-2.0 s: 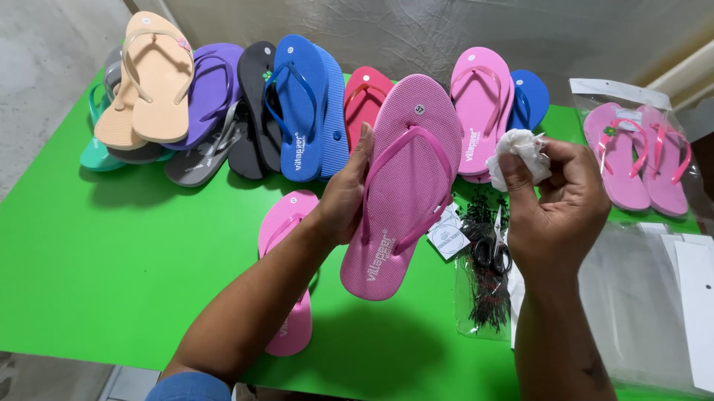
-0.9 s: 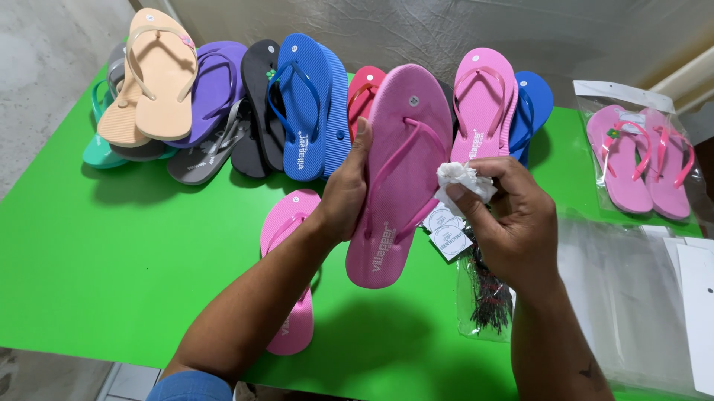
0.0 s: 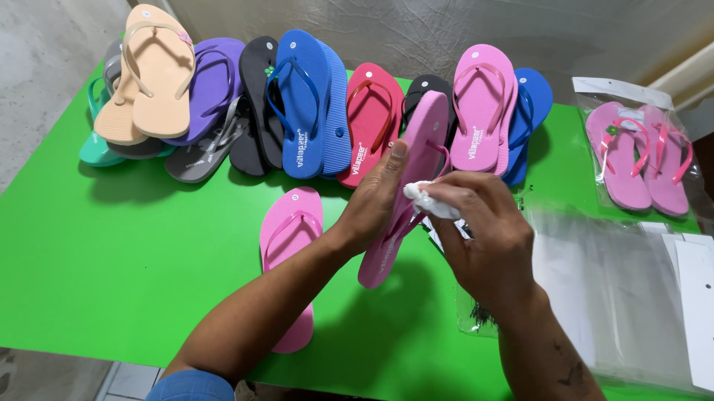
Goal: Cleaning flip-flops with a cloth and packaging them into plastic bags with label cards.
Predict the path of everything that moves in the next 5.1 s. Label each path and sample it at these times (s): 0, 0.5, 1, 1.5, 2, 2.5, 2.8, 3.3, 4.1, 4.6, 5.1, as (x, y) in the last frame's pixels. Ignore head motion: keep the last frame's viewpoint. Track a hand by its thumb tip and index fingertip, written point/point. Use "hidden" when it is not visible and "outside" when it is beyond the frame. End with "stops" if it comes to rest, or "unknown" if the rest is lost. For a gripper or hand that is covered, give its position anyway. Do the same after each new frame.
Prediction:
pink flip-flop: (408, 187) (395, 179) (385, 174) (396, 178) (388, 175) (373, 168) (380, 171) (402, 187) (409, 185) (400, 251) (395, 257)
crumpled white cloth: (432, 200) (425, 216) (448, 236) (501, 201) (476, 211) (481, 228) (534, 204) (505, 191) (506, 189) (458, 208) (448, 211)
left hand: (401, 145)/(430, 137) (357, 123)/(395, 118) (341, 115)/(390, 100) (364, 121)/(424, 123) (360, 122)/(411, 109) (349, 117)/(415, 115) (364, 121)/(389, 110) (411, 161)/(424, 138) (412, 166)/(422, 148) (376, 139)/(363, 89) (355, 125)/(340, 72)
right hand: (426, 204)/(427, 185) (411, 224)/(414, 202) (442, 254)/(432, 231) (493, 207)/(482, 171) (471, 211)/(445, 190) (471, 218)/(443, 204) (530, 170)/(518, 173) (464, 176)/(472, 173) (465, 173)/(473, 166) (437, 201)/(443, 224) (424, 206)/(436, 228)

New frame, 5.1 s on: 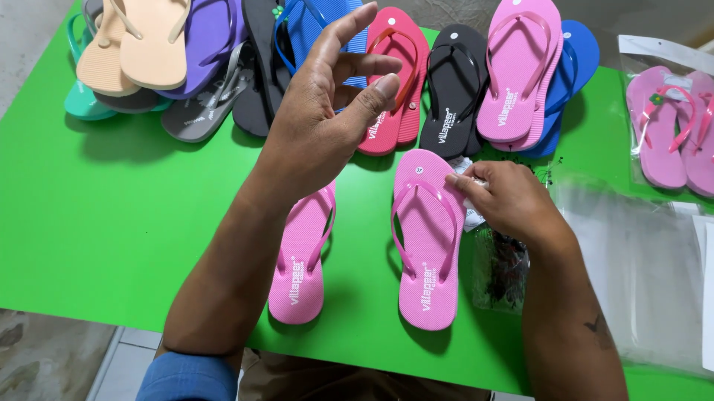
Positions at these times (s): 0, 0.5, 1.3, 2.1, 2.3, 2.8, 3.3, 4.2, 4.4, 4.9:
pink flip-flop: (428, 238) (444, 228) (443, 262) stops
pink flip-flop: (302, 247) (302, 247) (302, 247) (380, 235) (426, 212) (456, 185) (458, 179) (464, 180) (455, 181) (444, 180)
crumpled white cloth: (474, 185) (476, 180) (513, 167) (497, 179) (500, 191) (528, 172) (515, 175) (516, 169) (498, 175) (481, 176)
left hand: (393, 82)/(376, 13) (408, 92)/(388, 14) (356, 146)/(340, 78) (390, 230)/(398, 193) (437, 220)/(429, 180) (454, 165)/(464, 136) (463, 153)/(456, 137) (465, 161)/(453, 146) (464, 157)/(450, 139) (456, 151)/(440, 137)
right hand: (449, 178)/(459, 202) (458, 165)/(464, 185) (469, 173)/(482, 170) (458, 179)/(456, 160) (465, 185)/(457, 195) (498, 155)/(477, 132) (535, 130)/(510, 138) (557, 137)/(510, 146) (510, 145)/(490, 149) (483, 150)/(459, 162)

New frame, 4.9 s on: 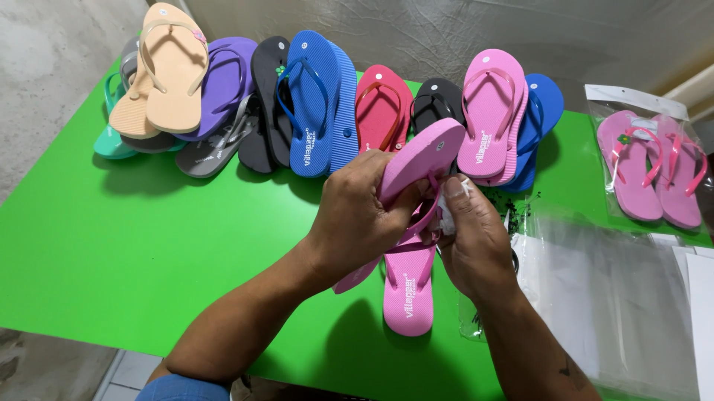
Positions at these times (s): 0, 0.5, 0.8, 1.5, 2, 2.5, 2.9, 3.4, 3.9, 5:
pink flip-flop: (404, 204) (421, 197) (413, 216) (398, 217) (383, 198) (393, 209) (379, 193) (363, 173) (376, 189) (410, 209)
crumpled white cloth: (451, 206) (476, 201) (488, 197) (459, 205) (445, 213) (451, 210) (445, 216) (427, 204) (430, 198) (465, 183)
left hand: (423, 183)/(409, 171) (437, 190)/(449, 162) (440, 177)/(458, 163) (433, 147)/(431, 185) (390, 125)/(404, 167) (421, 142)/(420, 175) (367, 115)/(400, 125) (345, 112)/(353, 102) (372, 123)/(382, 117) (401, 154)/(426, 194)
right hand: (452, 183)/(431, 193) (484, 177)/(454, 205) (525, 163)/(485, 185) (465, 179)/(442, 202) (444, 186)/(424, 210) (452, 181)/(433, 205) (450, 188)/(426, 207) (438, 193)/(417, 173) (409, 191)/(420, 180) (446, 178)/(452, 165)

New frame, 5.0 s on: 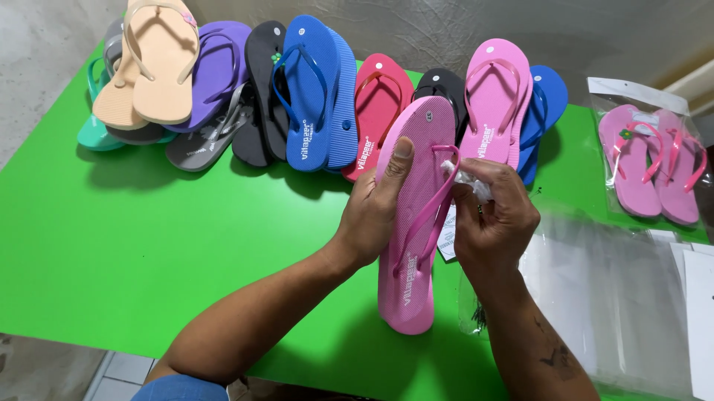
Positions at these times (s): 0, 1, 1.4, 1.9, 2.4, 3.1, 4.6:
pink flip-flop: (415, 209) (409, 200) (400, 184) (436, 188) (413, 177) (384, 196) (391, 189)
crumpled white cloth: (471, 182) (442, 227) (472, 196) (465, 218) (437, 238) (417, 214) (412, 220)
left hand: (406, 151)/(431, 193) (395, 132)/(420, 172) (393, 138)/(395, 109) (448, 211)/(427, 136) (414, 165)/(399, 111) (370, 137)/(381, 117) (361, 118)/(399, 153)
right hand: (451, 176)/(457, 162) (446, 178)/(435, 210) (479, 157)/(466, 164) (475, 171)/(442, 176) (446, 194)/(416, 220) (406, 209)/(414, 199) (390, 217)/(390, 210)

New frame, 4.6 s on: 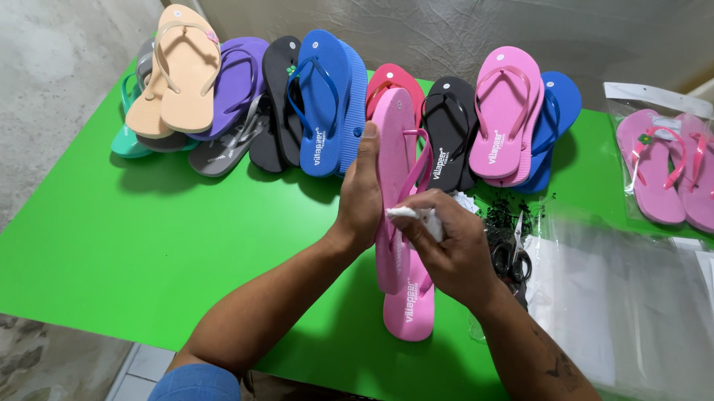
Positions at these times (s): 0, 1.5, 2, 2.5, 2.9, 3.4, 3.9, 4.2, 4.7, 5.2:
pink flip-flop: (396, 189) (409, 215) (398, 241) (395, 238) (396, 233) (397, 226) (400, 222) (405, 214) (398, 194) (375, 163)
crumpled white cloth: (417, 219) (506, 201) (463, 175) (462, 183) (467, 172) (492, 167) (491, 166) (481, 175) (430, 204) (399, 244)
left hand: (368, 122)/(404, 155) (433, 143)/(446, 172) (429, 159)/(457, 200) (441, 152)/(440, 199) (455, 155)/(453, 196) (448, 145)/(454, 176) (425, 129)/(446, 152) (413, 125)/(442, 151) (387, 118)/(417, 157) (332, 107)/(357, 94)
right hand: (396, 217)/(396, 210) (536, 145)/(500, 182) (452, 180)/(447, 154) (447, 183)/(443, 169) (466, 173)/(463, 155) (480, 165)/(485, 146) (469, 165)/(490, 139) (459, 173)/(474, 156) (418, 201)/(421, 184) (393, 250)/(389, 234)

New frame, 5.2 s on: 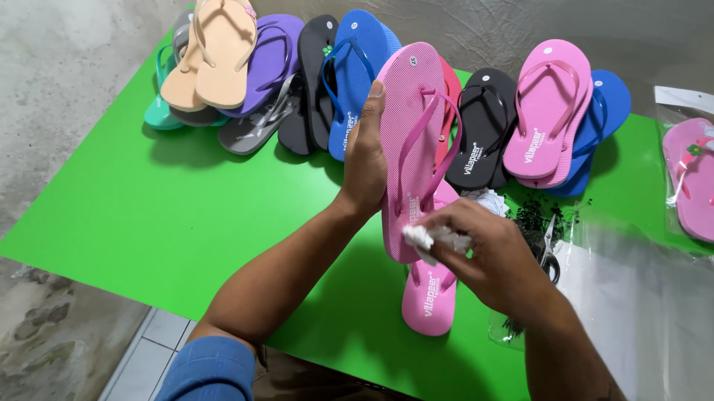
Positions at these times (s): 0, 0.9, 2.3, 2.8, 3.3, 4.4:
pink flip-flop: (430, 277) (430, 277) (451, 271) (518, 205) (496, 200) (432, 268)
pink flip-flop: (412, 153) (410, 152) (418, 164) (379, 191) (401, 184) (363, 256)
crumpled white cloth: (433, 237) (475, 202) (534, 233) stops
left hand: (375, 91)/(400, 79) (402, 96)/(421, 94) (417, 112)/(411, 116) (372, 200)/(364, 192) (388, 208)/(387, 202) (372, 231)/(360, 189)
right hand: (424, 243)/(421, 227) (475, 208)/(472, 194) (453, 245)/(473, 246) (503, 228)/(535, 263) (491, 229)/(525, 246) (456, 253)/(462, 279)

